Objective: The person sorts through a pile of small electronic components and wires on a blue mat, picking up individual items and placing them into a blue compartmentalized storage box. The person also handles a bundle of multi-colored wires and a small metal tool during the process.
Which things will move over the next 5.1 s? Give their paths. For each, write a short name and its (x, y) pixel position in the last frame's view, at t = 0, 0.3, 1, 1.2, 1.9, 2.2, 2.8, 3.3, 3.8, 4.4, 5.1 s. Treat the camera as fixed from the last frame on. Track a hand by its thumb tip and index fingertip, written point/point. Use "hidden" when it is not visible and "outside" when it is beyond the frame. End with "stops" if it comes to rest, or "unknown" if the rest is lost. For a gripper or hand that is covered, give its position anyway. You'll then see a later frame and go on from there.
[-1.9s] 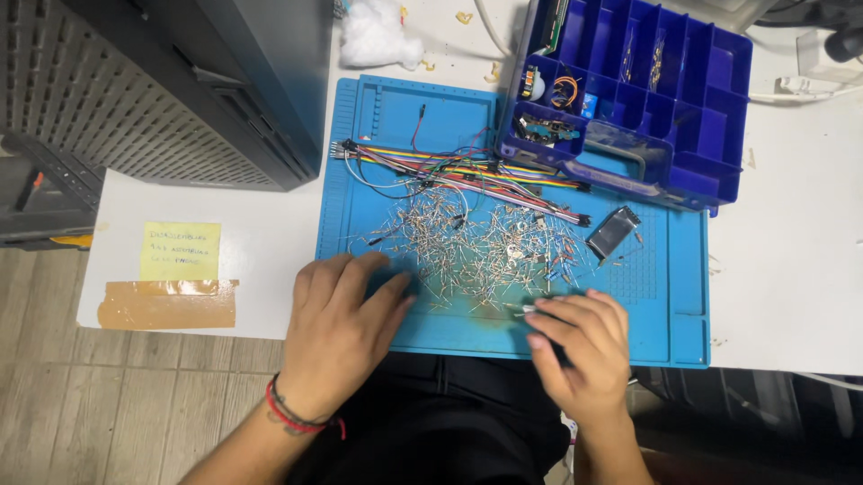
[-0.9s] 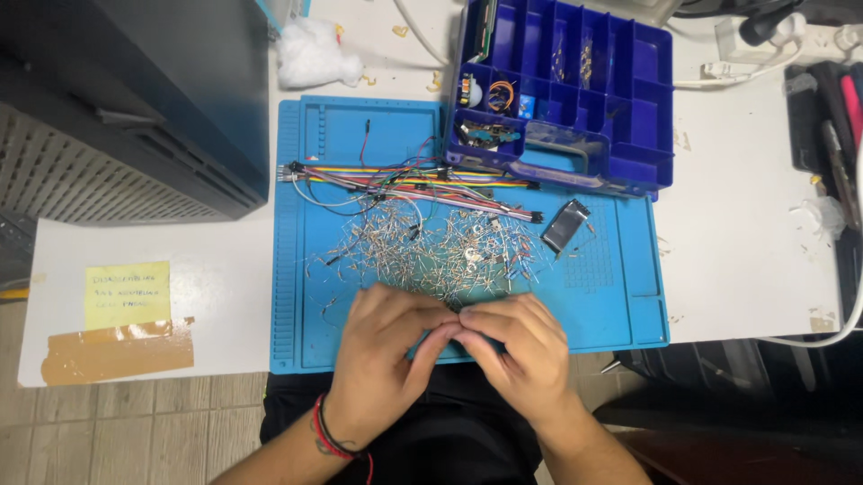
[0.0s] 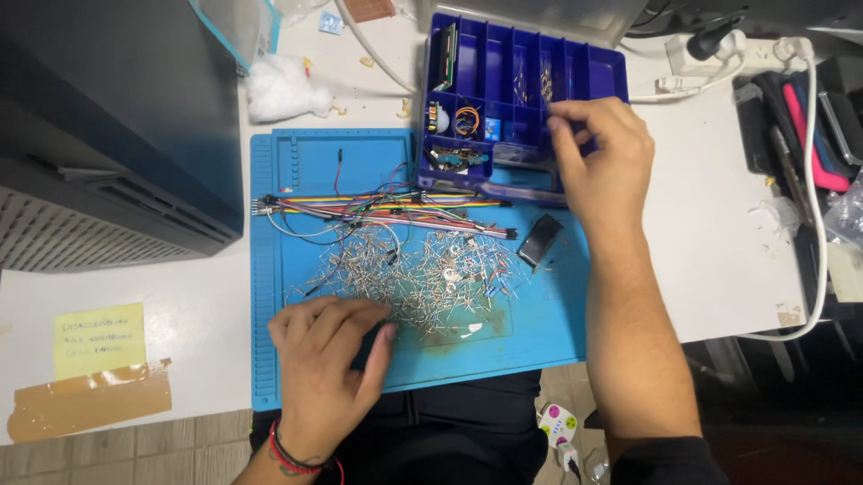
small metal ring washer: (549, 113) (518, 133) stops
left hand: (390, 326)/(390, 319) (391, 324)/(390, 313) (440, 366)/(430, 320) (445, 365)/(432, 315) (427, 346)/(420, 325) (450, 317)/(440, 270) (416, 272)/(423, 258) (417, 281)/(422, 268) (420, 281)/(422, 271) (425, 282)/(433, 270) (455, 264)/(444, 259)
right hand: (557, 119)/(552, 112) (602, 107)/(615, 67) (468, 301)/(469, 288) (476, 283)/(479, 258) (460, 282)/(464, 260) (467, 275)/(461, 256) (460, 270)/(461, 270) (463, 275)/(462, 271) (459, 275)/(463, 272) (471, 272)/(467, 265) (469, 256)/(476, 249)

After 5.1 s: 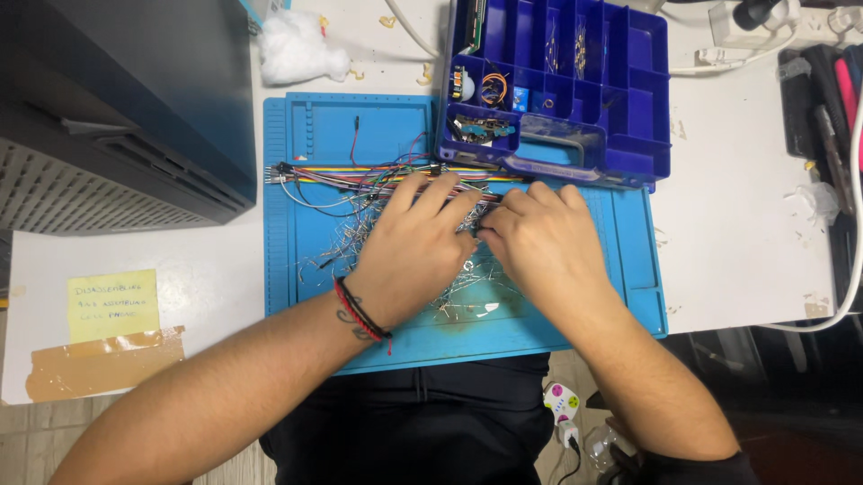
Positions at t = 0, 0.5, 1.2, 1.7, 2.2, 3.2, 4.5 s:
left hand: (475, 241)/(463, 235) (460, 236)/(450, 238) (442, 210)/(458, 213) (452, 204)/(469, 181) (454, 214)/(461, 194) (451, 200)/(463, 192) (449, 202)/(454, 181)
right hand: (489, 233)/(496, 227) (484, 238)/(493, 230) (466, 218)/(466, 204) (476, 207)/(479, 198) (468, 223)/(478, 192) (471, 226)/(483, 222) (477, 194)/(482, 201)

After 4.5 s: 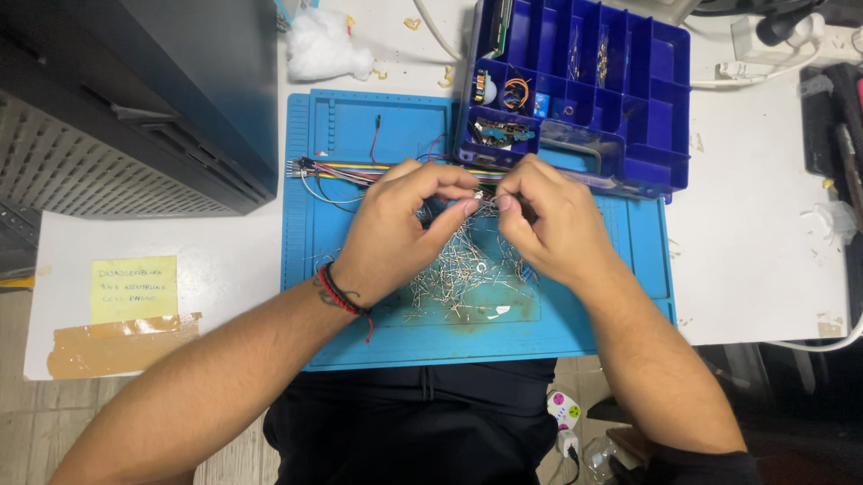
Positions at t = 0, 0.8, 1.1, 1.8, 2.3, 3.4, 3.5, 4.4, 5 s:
right hand: (497, 196)/(501, 204) (503, 212)/(514, 211) (491, 278)/(484, 278) (492, 275)/(485, 264) (494, 276)/(492, 270) (488, 280)/(483, 272) (485, 280)/(482, 272) (491, 277)/(478, 271) (485, 275)/(478, 264)

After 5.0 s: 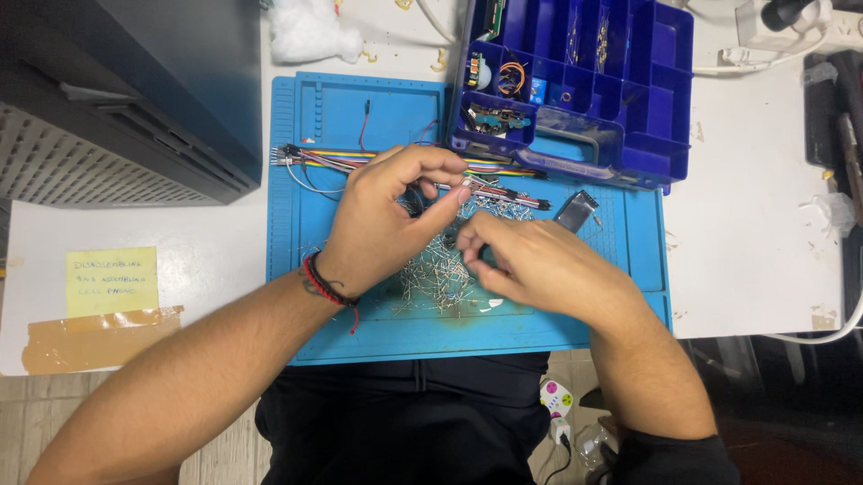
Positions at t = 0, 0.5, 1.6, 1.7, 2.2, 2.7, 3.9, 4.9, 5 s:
wide silver washer: (467, 182) (477, 192) (474, 186) (471, 191) (584, 87) (567, 98) stops
small metal ring washer: hidden (482, 196) (476, 188) (495, 170) (583, 87) hidden hidden hidden hidden
left hand: (464, 190)/(466, 168) (467, 201)/(471, 181) (466, 192)/(472, 172) (463, 192)/(466, 172) (464, 185)/(466, 168) (457, 179)/(460, 168) (457, 230)/(469, 193) (477, 214)/(466, 191) (473, 209)/(467, 199)
right hand: (477, 268)/(470, 256) (490, 199)/(511, 193) (477, 194)/(481, 174) (477, 192)/(478, 187) (593, 90)/(586, 89) (582, 110)/(610, 147) (496, 218)/(482, 193) (489, 195)/(480, 191) (484, 206)/(489, 191)

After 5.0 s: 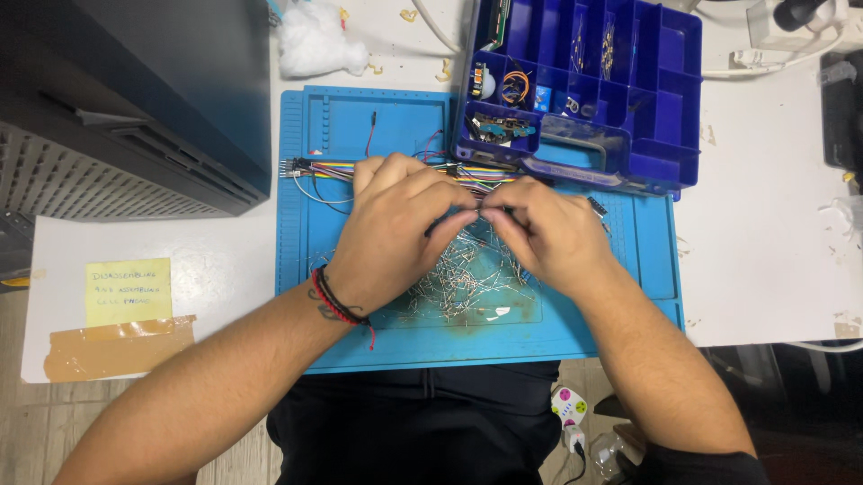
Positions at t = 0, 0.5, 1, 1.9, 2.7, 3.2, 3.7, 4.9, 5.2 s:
tiny metal component with leads: (480, 209) (483, 208) (474, 164) (464, 187) (466, 187) (461, 191) (470, 184) (466, 189) (467, 190)
left hand: (478, 218)/(471, 208) (481, 218)/(467, 213) (463, 166)/(454, 153) (462, 193)/(453, 184) (452, 183)/(446, 177) (452, 186)/(446, 191) (458, 193)/(463, 187) (466, 198)/(460, 187) (465, 200)/(458, 194)
right hand: (490, 215)/(494, 199) (491, 205)/(494, 198) (490, 162)/(485, 159) (475, 178)/(482, 176) (472, 179)/(477, 182) (473, 183)/(479, 186) (471, 181)/(481, 179) (474, 188)/(479, 186) (472, 183)/(476, 187)

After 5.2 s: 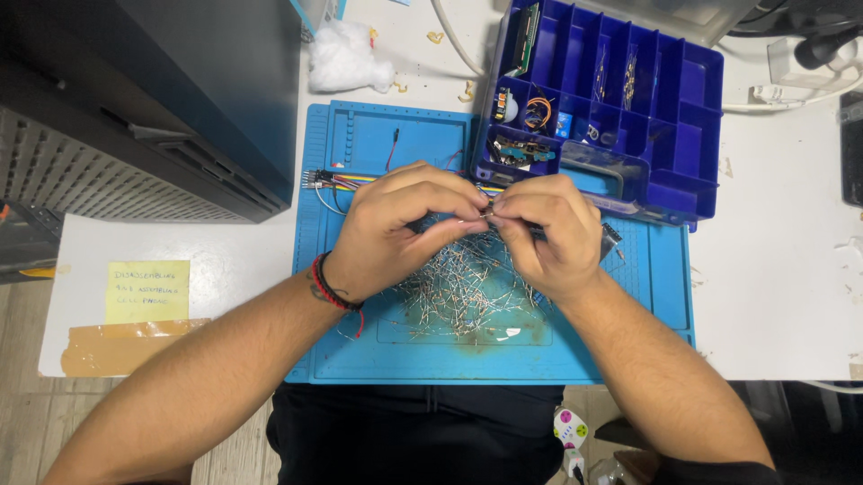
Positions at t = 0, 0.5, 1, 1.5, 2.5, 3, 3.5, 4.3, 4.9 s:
tiny metal component with leads: (488, 213) (491, 215) (485, 211) (486, 223) (663, 80) hidden hidden hidden hidden
left hand: (486, 223)/(480, 218) (486, 221)/(496, 213) (474, 207)/(484, 206) (479, 217)/(482, 219) (440, 167)/(443, 164) (492, 240)/(492, 228) (494, 295)/(491, 226) (499, 290)/(490, 232) (497, 289)/(482, 226)
right hand: (493, 206)/(496, 209) (493, 209)/(496, 208) (490, 207)/(494, 203) (492, 218)/(493, 219) (672, 88)/(671, 86) (674, 80)/(726, 21) (547, 216)/(559, 236) (529, 235)/(544, 221) (518, 229)/(524, 217)

